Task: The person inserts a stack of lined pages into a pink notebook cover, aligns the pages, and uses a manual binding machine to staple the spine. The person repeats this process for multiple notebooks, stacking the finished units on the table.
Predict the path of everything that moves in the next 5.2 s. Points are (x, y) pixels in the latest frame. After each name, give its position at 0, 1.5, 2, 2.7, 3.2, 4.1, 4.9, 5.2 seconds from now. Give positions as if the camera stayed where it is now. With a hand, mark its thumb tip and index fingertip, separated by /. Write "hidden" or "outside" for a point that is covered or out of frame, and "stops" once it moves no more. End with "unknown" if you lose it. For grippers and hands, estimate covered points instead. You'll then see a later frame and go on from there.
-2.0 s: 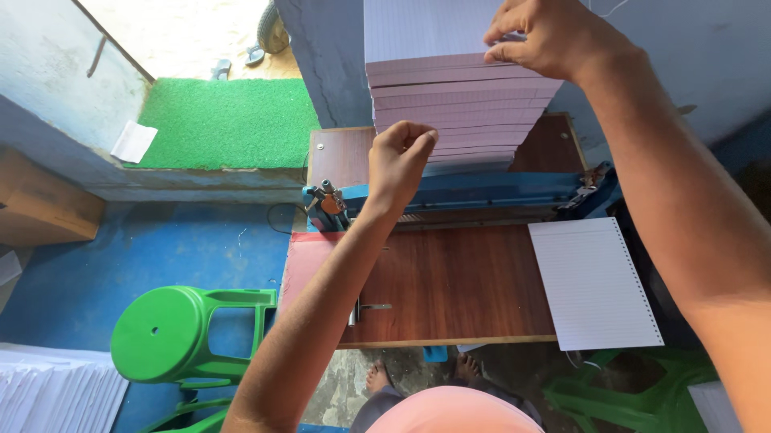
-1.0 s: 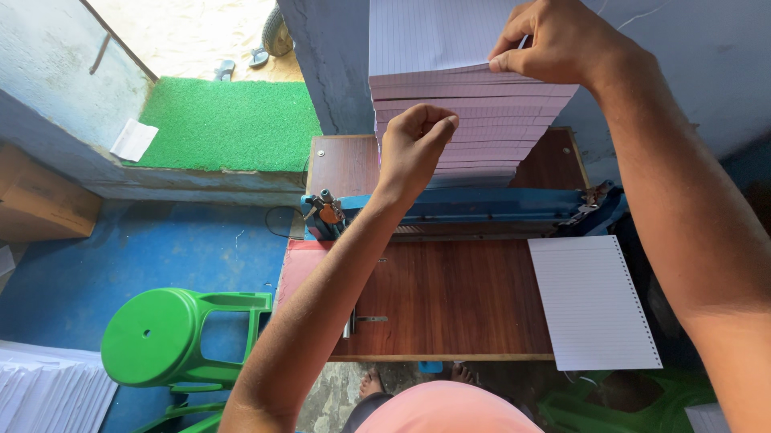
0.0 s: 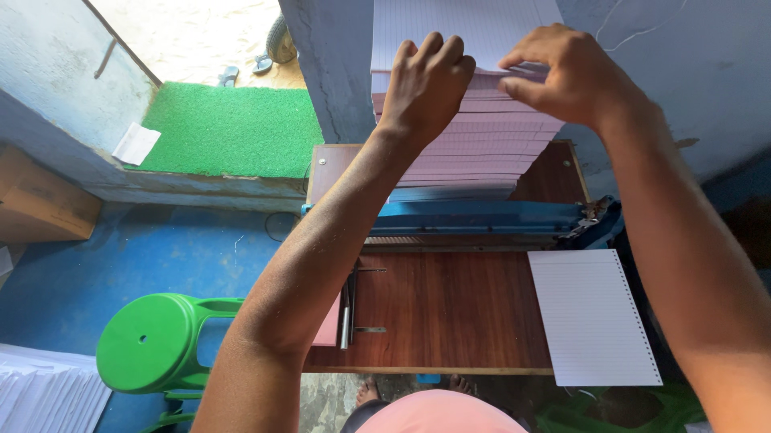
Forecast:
thin bunch of lined sheets: (467, 34) (449, 237) (431, 287) (431, 275) (435, 278) (433, 274) (427, 279) (428, 283)
left hand: (455, 70)/(455, 74) (365, 227)/(356, 226) (370, 288)/(369, 282) (364, 279)/(366, 267) (365, 279)/(367, 267) (363, 276)/(370, 268) (354, 278)/(357, 277) (357, 283)/(360, 278)
right hand: (510, 85)/(510, 65) (556, 237)/(556, 224) (491, 294)/(489, 280) (492, 281)/(489, 269) (501, 282)/(496, 265) (503, 276)/(494, 269) (507, 283)/(506, 275) (519, 285)/(505, 278)

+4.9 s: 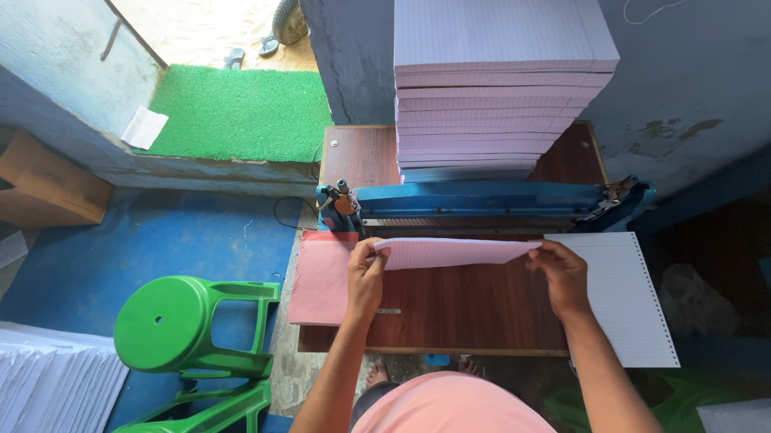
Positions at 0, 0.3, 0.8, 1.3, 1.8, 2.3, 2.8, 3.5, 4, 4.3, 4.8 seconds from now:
thin bunch of lined sheets: (454, 251) (455, 255) (460, 253) (451, 281) (451, 260) (446, 256) (437, 256) (439, 258) (451, 264) (450, 264) (441, 264)
left hand: (384, 250)/(387, 249) (386, 255)/(389, 251) (389, 265)/(394, 254) (390, 302)/(399, 292) (383, 283)/(398, 273) (381, 285)/(388, 257) (430, 292)/(430, 296) (421, 285)/(416, 288) (429, 286)/(421, 293) (426, 288)/(421, 293) (421, 297)/(418, 295)
right hand: (533, 254)/(531, 246) (546, 255)/(531, 249) (540, 258)/(537, 256) (520, 301)/(517, 302) (510, 275)/(508, 277) (505, 273)/(506, 265) (502, 272)/(499, 264) (494, 263)/(492, 259) (507, 266)/(504, 262) (507, 263)/(508, 259) (496, 264)/(500, 258)

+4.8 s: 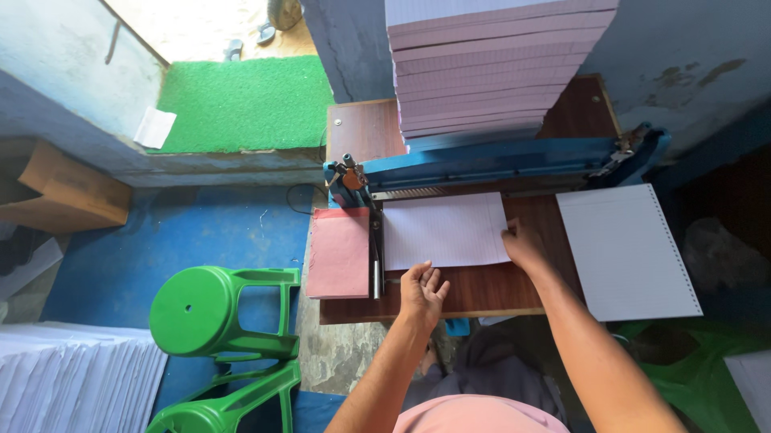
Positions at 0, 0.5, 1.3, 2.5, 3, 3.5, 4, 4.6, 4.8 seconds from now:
thin bunch of lined sheets: (445, 231) (443, 231) (444, 232) (453, 242) (458, 242) (483, 235) (569, 233) (647, 261) (645, 257)
left hand: (426, 264)/(424, 264) (421, 264)/(422, 265) (421, 264)/(421, 265) (425, 280)/(430, 284) (469, 290)/(474, 262) (492, 256)/(504, 237) (566, 224)/(566, 220) (643, 251)/(631, 254) (633, 250)/(625, 251)
right hand: (499, 227)/(504, 221) (496, 229)/(502, 223) (495, 226)/(502, 220) (514, 248)/(511, 247) (524, 251)/(520, 248) (582, 218)/(554, 231) (650, 235)/(642, 226) (719, 238)/(718, 229) (717, 231)/(718, 221)

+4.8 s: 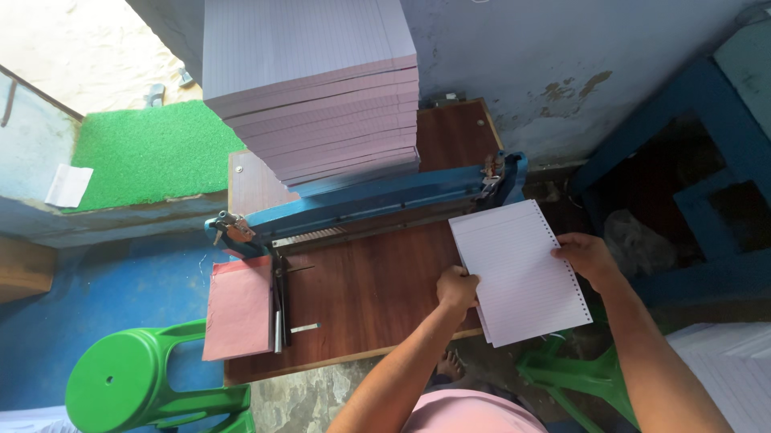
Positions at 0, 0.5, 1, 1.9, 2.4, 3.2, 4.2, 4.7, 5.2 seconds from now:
thin bunch of lined sheets: (306, 38) (306, 38) (306, 38) (306, 38) (306, 38) (300, 29) (295, 22) stops
left hand: (477, 277)/(473, 278) (474, 271)/(464, 265) (469, 268)/(463, 266) (468, 257)/(460, 257) (363, 203)/(361, 210) (303, 203)/(312, 201) (203, 104)/(162, 62) (206, 101)/(179, 68) (180, 55)/(171, 50)
right hand: (548, 249)/(552, 237) (541, 244)/(545, 235) (538, 244)/(546, 237) (549, 227)/(572, 213) (407, 112)/(415, 97) (283, 79)/(287, 60) (278, 75)/(284, 65) (270, 66)/(276, 56) (284, 78)/(282, 44)

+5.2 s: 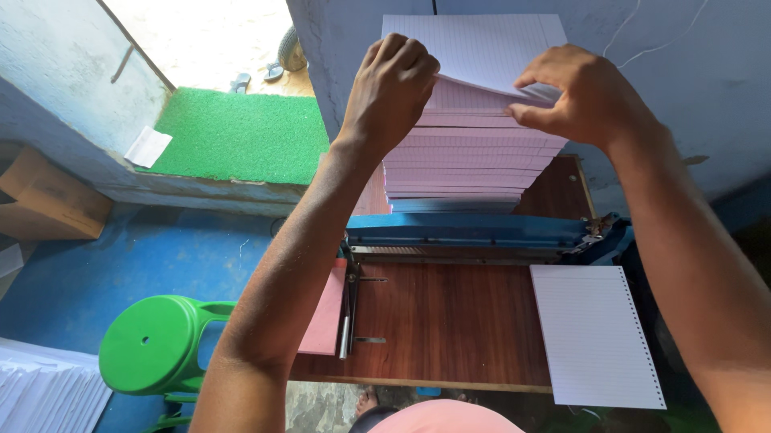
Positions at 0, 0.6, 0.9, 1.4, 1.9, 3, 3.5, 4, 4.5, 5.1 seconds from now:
thin bunch of lined sheets: (477, 54) (471, 69) (477, 102) (486, 214) (450, 280) (443, 280) (445, 274) (444, 273) (445, 277) (447, 280)
left hand: (434, 77)/(431, 71) (416, 118)/(412, 111) (387, 146)/(386, 139) (377, 222)/(368, 210) (378, 288)/(377, 280) (376, 284)/(379, 276) (381, 280)/(386, 269) (376, 276)/(382, 269) stops
right hand: (516, 115)/(524, 85) (560, 121)/(560, 116) (579, 151)/(573, 149) (633, 232)/(638, 228) (518, 293)/(518, 282) (496, 288)/(505, 275) (503, 281)/(501, 273) (505, 278)/(501, 271) (507, 282)/(503, 274) (514, 282)/(516, 277)

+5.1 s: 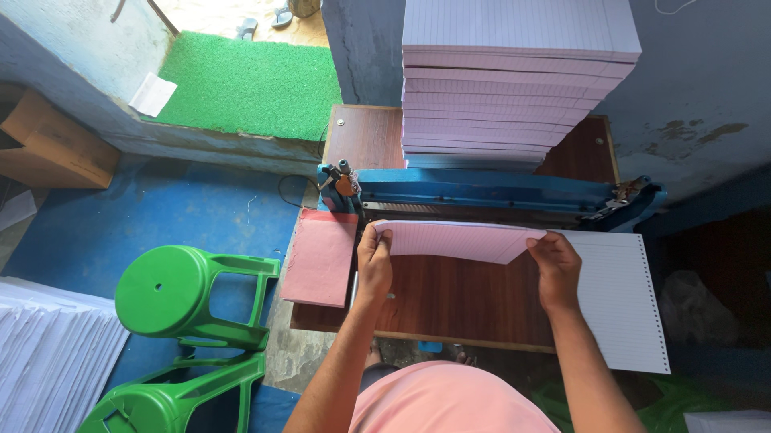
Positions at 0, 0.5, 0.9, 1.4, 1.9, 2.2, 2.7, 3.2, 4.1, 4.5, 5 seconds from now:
thin bunch of lined sheets: (459, 239) (459, 240) (464, 247) (455, 265) (445, 253) (440, 253) (428, 251) (432, 252) (434, 254) (430, 260) (426, 259)
left hand: (387, 233)/(395, 229) (388, 230)/(391, 223) (385, 255)/(396, 242) (389, 291)/(403, 281) (376, 274)/(393, 258) (379, 282)/(383, 251) (409, 289)/(411, 289) (412, 284)/(412, 284) (416, 280)/(412, 279) (412, 286)/(407, 285) (407, 285)/(404, 289)
right hand: (531, 243)/(534, 238) (539, 246)/(532, 241) (545, 256)/(538, 255) (517, 291)/(514, 293) (505, 274)/(507, 267) (499, 273)/(498, 267) (487, 272)/(487, 264) (487, 259)/(494, 250) (496, 252)/(491, 250) (485, 258)/(484, 253) (472, 260)/(481, 251)

